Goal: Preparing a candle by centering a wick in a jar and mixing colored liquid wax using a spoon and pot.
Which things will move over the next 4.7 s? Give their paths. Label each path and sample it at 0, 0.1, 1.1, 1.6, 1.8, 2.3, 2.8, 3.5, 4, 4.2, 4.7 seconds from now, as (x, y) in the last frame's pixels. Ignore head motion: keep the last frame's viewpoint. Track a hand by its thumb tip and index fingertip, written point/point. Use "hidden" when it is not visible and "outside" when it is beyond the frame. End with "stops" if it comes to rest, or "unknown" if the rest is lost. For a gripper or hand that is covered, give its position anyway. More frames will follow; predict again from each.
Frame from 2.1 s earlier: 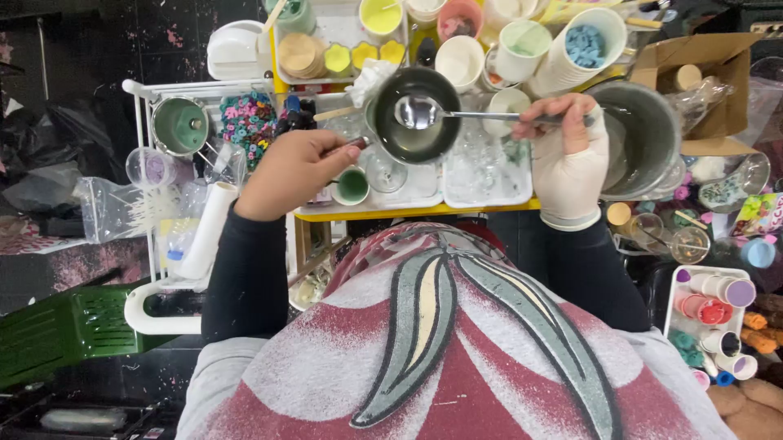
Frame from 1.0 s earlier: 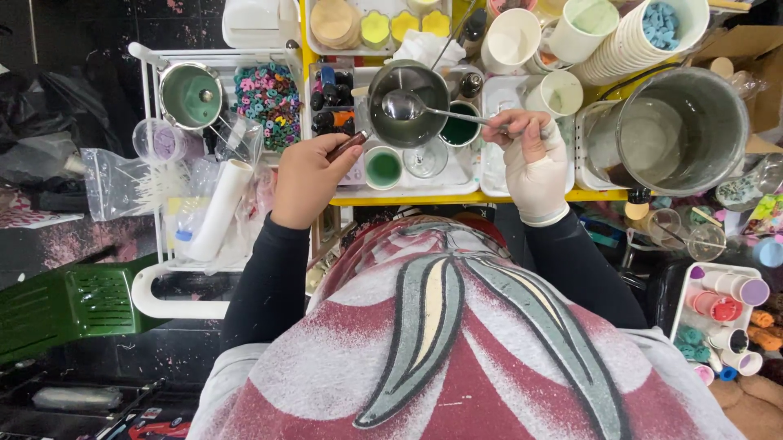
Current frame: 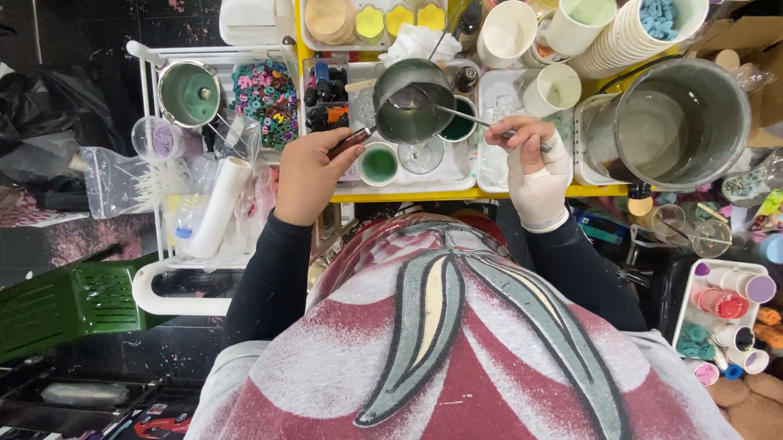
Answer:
small steel saucepan with wooden handle: (412, 101) (413, 100) (416, 95) (417, 94) (416, 94) (414, 91) (408, 96) (563, 102) (659, 104) (638, 111) (608, 112)
long metal spoon: (458, 112) (458, 113) (462, 112) (463, 111) (463, 111) (462, 110) (459, 111) (622, 109) (703, 115) (679, 117) (641, 120)
left hand: (361, 149)/(355, 137) (360, 148)/(355, 137) (357, 148)/(351, 130) (356, 147)/(352, 128) (355, 148)/(351, 127) (351, 147)/(349, 126) (358, 139)/(353, 132) (465, 137)/(458, 142) (581, 123)/(553, 141) (569, 121)/(540, 137) (535, 100)/(516, 123)
right hand: (531, 142)/(515, 141) (530, 142)/(516, 143) (535, 145)/(518, 146) (535, 146)/(517, 145) (536, 144)/(518, 145) (536, 145)/(520, 144) (534, 138)/(518, 141) (740, 152)/(721, 136) outside (760, 111)/(770, 102) (712, 105)/(728, 91)

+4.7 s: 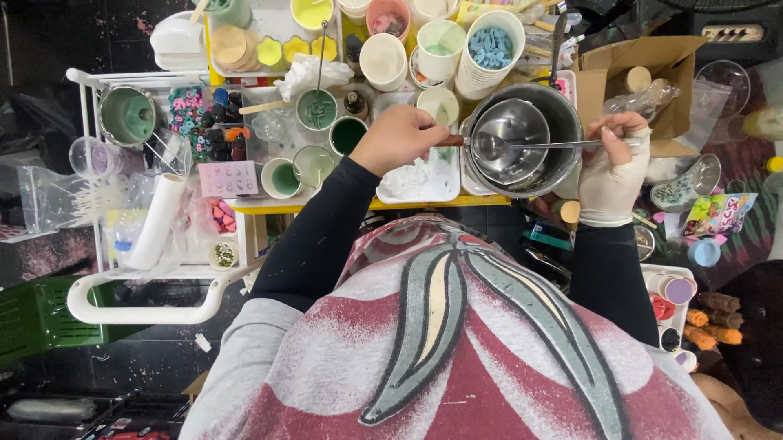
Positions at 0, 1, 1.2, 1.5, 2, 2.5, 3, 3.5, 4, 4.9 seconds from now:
small steel saucepan with wooden handle: (510, 142) (480, 154) stops
long metal spoon: (553, 145) (529, 154) stops
glass candle jar with wick: (314, 166) (314, 166) (314, 166) (314, 166) (269, 185) (260, 197) (245, 229) (259, 230) (309, 232) (333, 243)
left hand: (446, 129)/(433, 150) (310, 218)/(259, 170) (318, 211)/(265, 165) (316, 202)/(267, 159) (319, 190)/(278, 162) (316, 199)/(271, 167) (324, 233)/(280, 180) (336, 233)/(299, 180) (368, 245)/(338, 184) (386, 255)/(364, 196)
right hand: (608, 134)/(621, 121) (496, 203)/(504, 202) (387, 235)/(386, 224) (367, 202)/(360, 184) (372, 197)/(373, 183) (373, 198)/(373, 185) (373, 209)/(367, 201) (388, 213)/(381, 207) (425, 232)/(428, 220) (389, 239)/(385, 232)

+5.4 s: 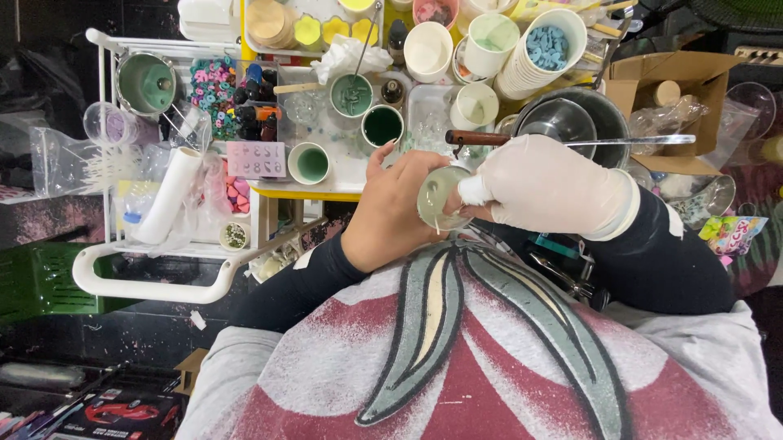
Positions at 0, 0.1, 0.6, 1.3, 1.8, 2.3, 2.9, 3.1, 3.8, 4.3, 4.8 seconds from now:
glass candle jar with wick: (447, 198) (449, 201) (447, 201) (443, 195) (426, 190) (363, 182) (345, 162) (358, 140) (400, 158) (441, 205) (446, 208)
left hand: (455, 217)/(445, 162) (460, 221)/(449, 165) (464, 220)/(450, 164) (449, 224)/(440, 160) (437, 221)/(425, 159) (385, 204)/(357, 150) (364, 200)/(344, 118) (371, 186)/(362, 97) (404, 196)/(406, 118) (437, 241)/(460, 170) (441, 240)/(465, 174)
right hand: (468, 222)/(464, 210) (466, 216)/(458, 209) (461, 209)/(459, 198) (465, 227)/(462, 207) (492, 215)/(506, 188) (436, 190)/(432, 180) (429, 179)/(427, 168) (429, 173)/(427, 167) (492, 202)/(496, 191) (469, 213)/(457, 213) (473, 217)/(475, 210)

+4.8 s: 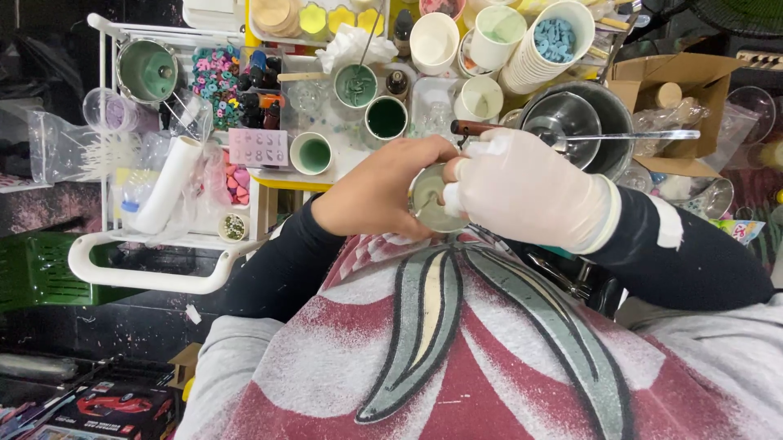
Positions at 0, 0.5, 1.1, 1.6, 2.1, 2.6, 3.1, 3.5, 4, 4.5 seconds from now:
glass candle jar with wick: (440, 199) (448, 200) (454, 203) (446, 195) (368, 177) (368, 179) (380, 181) (402, 183) (438, 196) (434, 189)
left hand: (434, 231)/(460, 164) (444, 233)/(465, 156) (445, 237)/(469, 169) (438, 233)/(461, 166) (374, 212)/(384, 145) (373, 214)/(383, 147) (380, 212)/(388, 147) (402, 215)/(413, 153) (430, 230)/(453, 161) (431, 225)/(448, 155)
right hand: (467, 208)/(469, 201) (471, 205)/(467, 177) (488, 248)/(494, 200) (508, 255)/(521, 200) (443, 190)/(434, 179) (443, 171)/(446, 159) (451, 174)/(447, 164) (477, 182)/(477, 176) (455, 215)/(432, 181) (447, 184)/(438, 150)

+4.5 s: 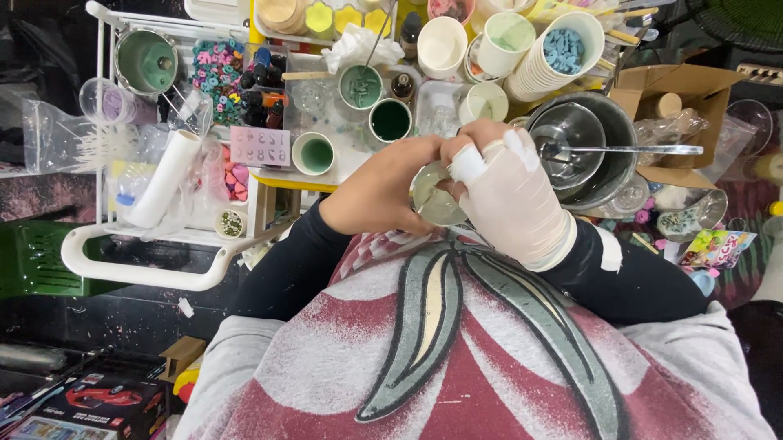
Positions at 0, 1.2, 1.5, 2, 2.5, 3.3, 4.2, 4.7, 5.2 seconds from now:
glass candle jar with wick: (440, 194) (433, 189) (406, 184) (393, 184) (386, 184) (389, 182) (434, 200) (424, 194) (399, 187)
left hand: (436, 230)/(456, 161) (425, 227)/(442, 155) (405, 221)/(415, 152) (393, 215)/(398, 150) (387, 216)/(390, 151) (395, 215)/(394, 151) (430, 230)/(445, 169) (421, 226)/(433, 164) (398, 221)/(405, 156)
right hand: (454, 190)/(446, 156) (477, 187)/(487, 175) (452, 205)/(459, 199) (435, 175)/(434, 153) (427, 181)/(434, 165) (428, 175)/(436, 170) (448, 206)/(454, 187) (494, 191)/(498, 179) (440, 194)/(441, 179)

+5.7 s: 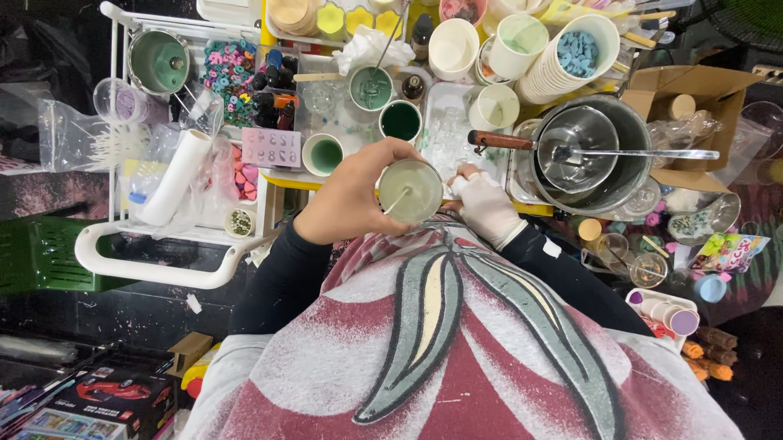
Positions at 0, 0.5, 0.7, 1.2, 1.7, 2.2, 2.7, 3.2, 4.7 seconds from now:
glass candle jar with wick: (409, 191) (411, 190) (413, 191) (412, 190) (419, 190) (441, 194) (454, 195) (461, 194) (398, 163)
small clear wax cube: hidden hidden hidden hidden (463, 196) (514, 189) (514, 189) hidden hidden
left hand: (410, 223)/(417, 159) (411, 224)/(420, 159) (413, 224)/(420, 159) (413, 222)/(420, 160) (421, 223)/(427, 160) (437, 228)/(451, 165) (450, 230)/(466, 164) (465, 226)/(482, 158) (427, 186)/(392, 127)
right hand: (446, 208)/(450, 185) (441, 202)/(452, 187) (441, 197)/(450, 185) (447, 191)/(457, 181) (464, 209)/(465, 193) (519, 201)/(516, 179) (530, 201)/(521, 179) (457, 192)/(472, 177) (449, 205)/(452, 174)

